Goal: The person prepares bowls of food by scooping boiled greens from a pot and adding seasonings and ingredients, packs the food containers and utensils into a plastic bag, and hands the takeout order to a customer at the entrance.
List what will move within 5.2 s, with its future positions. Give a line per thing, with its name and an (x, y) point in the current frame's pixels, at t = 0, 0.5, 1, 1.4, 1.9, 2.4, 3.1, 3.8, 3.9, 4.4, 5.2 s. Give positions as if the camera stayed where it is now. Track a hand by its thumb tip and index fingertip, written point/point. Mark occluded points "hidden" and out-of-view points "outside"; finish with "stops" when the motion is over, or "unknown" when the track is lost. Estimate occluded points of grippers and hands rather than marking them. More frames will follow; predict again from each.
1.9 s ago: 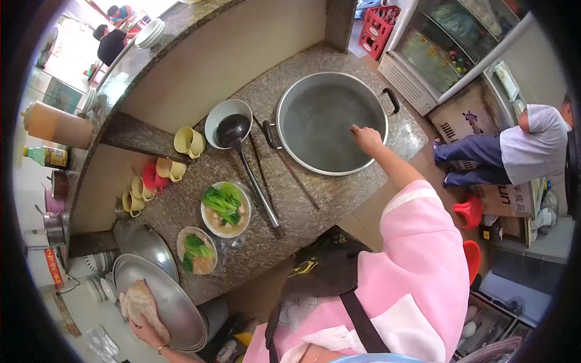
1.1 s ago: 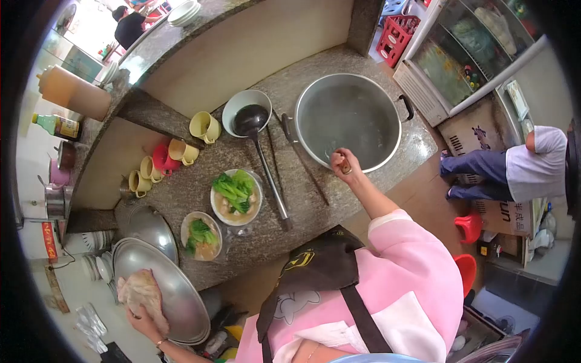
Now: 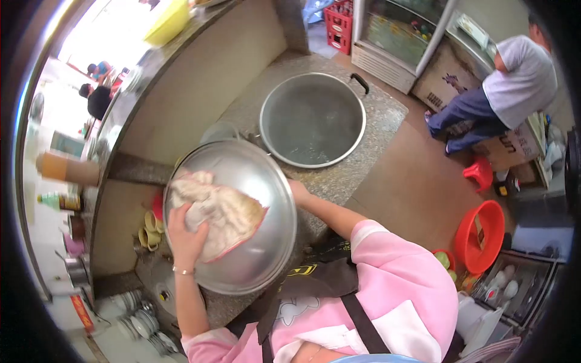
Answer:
large metal pot lid: (232, 218) (316, 120) (310, 119) stops
beige cloth with pink edge: (219, 213) (325, 110) (313, 107) stops
clear bag of noodles and greens: (213, 265) (213, 265) (213, 265) (213, 265) (208, 272) (191, 288) (201, 282) (218, 269) (219, 267) (214, 276) (216, 268)
left hand: (203, 224)/(190, 207) (325, 106)/(319, 93) (327, 165)/(315, 145) (228, 296)/(230, 295) (205, 289)/(208, 289) (186, 313)/(186, 311) (184, 287)/(187, 286) (200, 287)/(200, 288) (199, 291)/(201, 290) (183, 287)/(187, 279) (220, 280)/(221, 277)
right hand: (278, 193)/(274, 180) (413, 225)/(413, 221) (361, 201)/(357, 200) (254, 261)/(255, 260) (227, 259)/(228, 262) (206, 285)/(208, 283) (192, 287)/(191, 284) (198, 259)/(199, 260) (207, 256)/(207, 256) (185, 283)/(187, 280) (262, 203)/(262, 209)

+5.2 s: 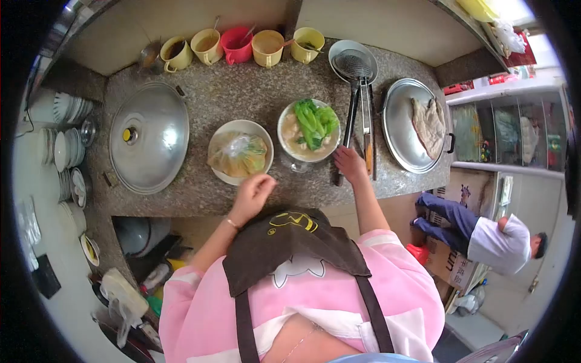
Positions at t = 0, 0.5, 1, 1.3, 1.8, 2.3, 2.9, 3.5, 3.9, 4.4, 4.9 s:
clear bag of wontons and greens: (309, 130) (315, 127) (319, 134) (337, 132) (325, 138) (322, 138) (321, 146) (318, 145) (317, 148) (314, 153) (310, 154)
left hand: (271, 183)/(271, 178) (291, 150)/(290, 151) (291, 189)/(291, 180) (316, 154)/(316, 146) (320, 133)/(321, 134) (316, 135)/(310, 136) (314, 125)/(316, 123) (315, 130)/(314, 121) (321, 136)/(313, 112) (322, 131)/(317, 130) (199, 216)/(202, 196)
right hand: (351, 144)/(340, 145) (347, 114)/(346, 116) (359, 131)/(358, 127) (380, 119)/(379, 117) (343, 138)/(339, 132) (330, 120)/(326, 121) (326, 138)/(323, 136) (321, 122)/(313, 111) (325, 136)/(317, 128) (332, 122)/(333, 129) (352, 102)/(342, 98)

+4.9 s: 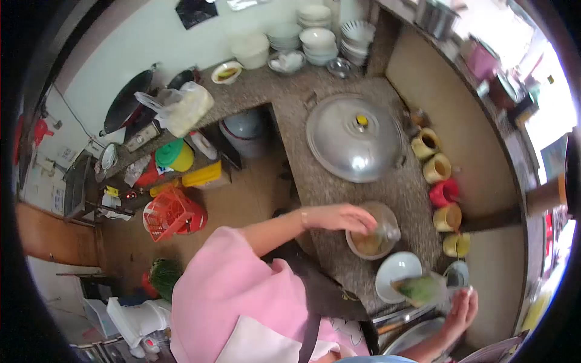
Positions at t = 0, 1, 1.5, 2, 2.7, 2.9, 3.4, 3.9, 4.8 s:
clear bag of wontons and greens: (423, 289) (293, 47) (250, 60) (232, 107) (210, 189) (213, 201) (183, 170) (200, 142) (232, 144)
black plastic carrier bag: hidden (193, 3) (241, 30) (233, 87) (232, 167) (219, 169) (239, 167) (218, 127) (240, 157)
left hand: (365, 229)/(375, 226) (197, 10)/(196, 9) (235, 33)/(238, 34) (224, 63)/(233, 61) (210, 150)/(221, 127) (228, 148)/(232, 147) (254, 159)/(265, 155) (207, 141)/(210, 142) (239, 136)/(240, 137)
right hand: (466, 295)/(464, 290) (307, 20)/(317, 22) (262, 52)/(274, 52) (242, 101)/(250, 101) (239, 182)/(239, 178) (232, 195)/(234, 200) (181, 175)/(183, 186) (205, 142)/(213, 140) (254, 188)/(256, 186)

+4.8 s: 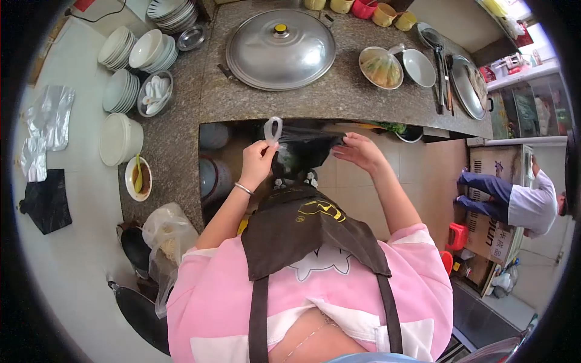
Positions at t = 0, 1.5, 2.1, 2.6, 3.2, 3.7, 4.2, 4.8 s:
black plastic carrier bag: (301, 152) (241, 184) (137, 186) (154, 194) (159, 178) (270, 159) (318, 174) (396, 151)
black plastic carrier bag: hidden hidden hidden (43, 201) (121, 145) (288, 105) (363, 126) (408, 122)
left hand: (277, 146)/(275, 147) (225, 210)/(221, 205) (155, 165)/(165, 155) (140, 180)/(148, 167) (140, 168)/(153, 156) (251, 134)/(254, 125) (316, 153)/(313, 149) (396, 135)/(393, 138)
right hand: (344, 143)/(340, 142) (249, 152)/(243, 129) (102, 189)/(94, 183) (50, 189)/(48, 191) (140, 167)/(139, 159) (305, 65)/(303, 71) (403, 94)/(392, 95) (412, 74)/(410, 67)

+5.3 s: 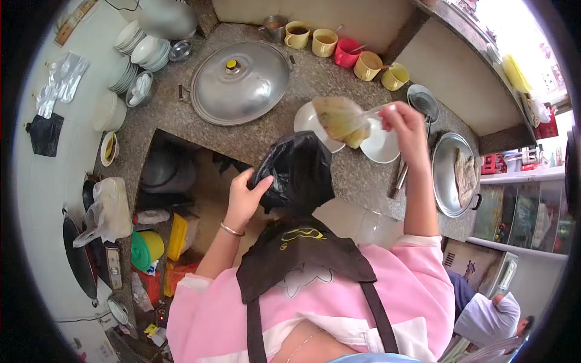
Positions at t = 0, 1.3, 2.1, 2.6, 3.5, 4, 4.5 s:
clear bag of noodles and greens: (344, 121) (421, 296) (480, 278) (502, 253) (515, 198) (518, 164) (518, 156)
black plastic carrier bag: (271, 201) (448, 295) (490, 267) (501, 235) (523, 188) (523, 188) (526, 180)
black plastic carrier bag: (297, 172) (440, 305) (491, 284) (507, 249) (529, 180) (528, 175) (529, 169)
chopsticks in red wrapper: hidden hidden hidden hidden hidden (554, 121) (543, 145)
chopsticks in red wrapper: hidden hidden hidden hidden hidden (554, 121) (543, 143)
left hand: (271, 179)/(266, 181) (452, 304)/(450, 304) (490, 281)/(488, 281) (501, 244)/(500, 240) (528, 181)/(527, 180) (527, 175)/(527, 173) unknown
right hand: (386, 111)/(380, 117) (424, 313)/(423, 311) (498, 282)/(498, 281) (512, 252)/(514, 249) (536, 166)/(535, 162) (555, 123)/(553, 118) unknown

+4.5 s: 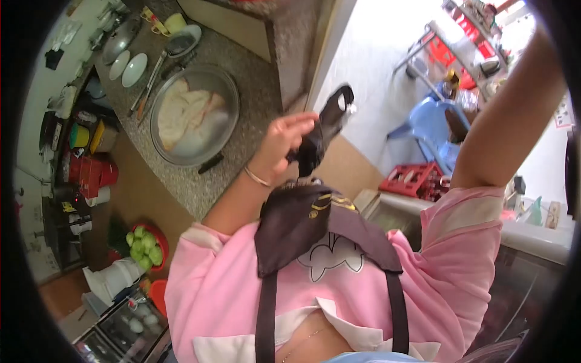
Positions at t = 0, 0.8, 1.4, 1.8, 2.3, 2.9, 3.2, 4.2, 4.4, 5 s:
clear bag of noodles and greens: (365, 111) (393, 83) (428, 83) (438, 54) (425, 10) outside hidden hidden hidden hidden
black plastic carrier bag: (281, 147) (346, 125) (396, 105) (421, 68) (425, 5) outside outside outside outside outside
black plastic carrier bag: (338, 124) (379, 102) (418, 90) (433, 57) (423, 13) outside outside outside outside outside
chopsticks in red wrapper: outside (346, 151) (406, 116) (429, 76) (430, 9) outside outside hidden hidden hidden
chopsticks in red wrapper: outside (354, 143) (407, 100) (437, 68) (433, 6) outside outside hidden hidden hidden

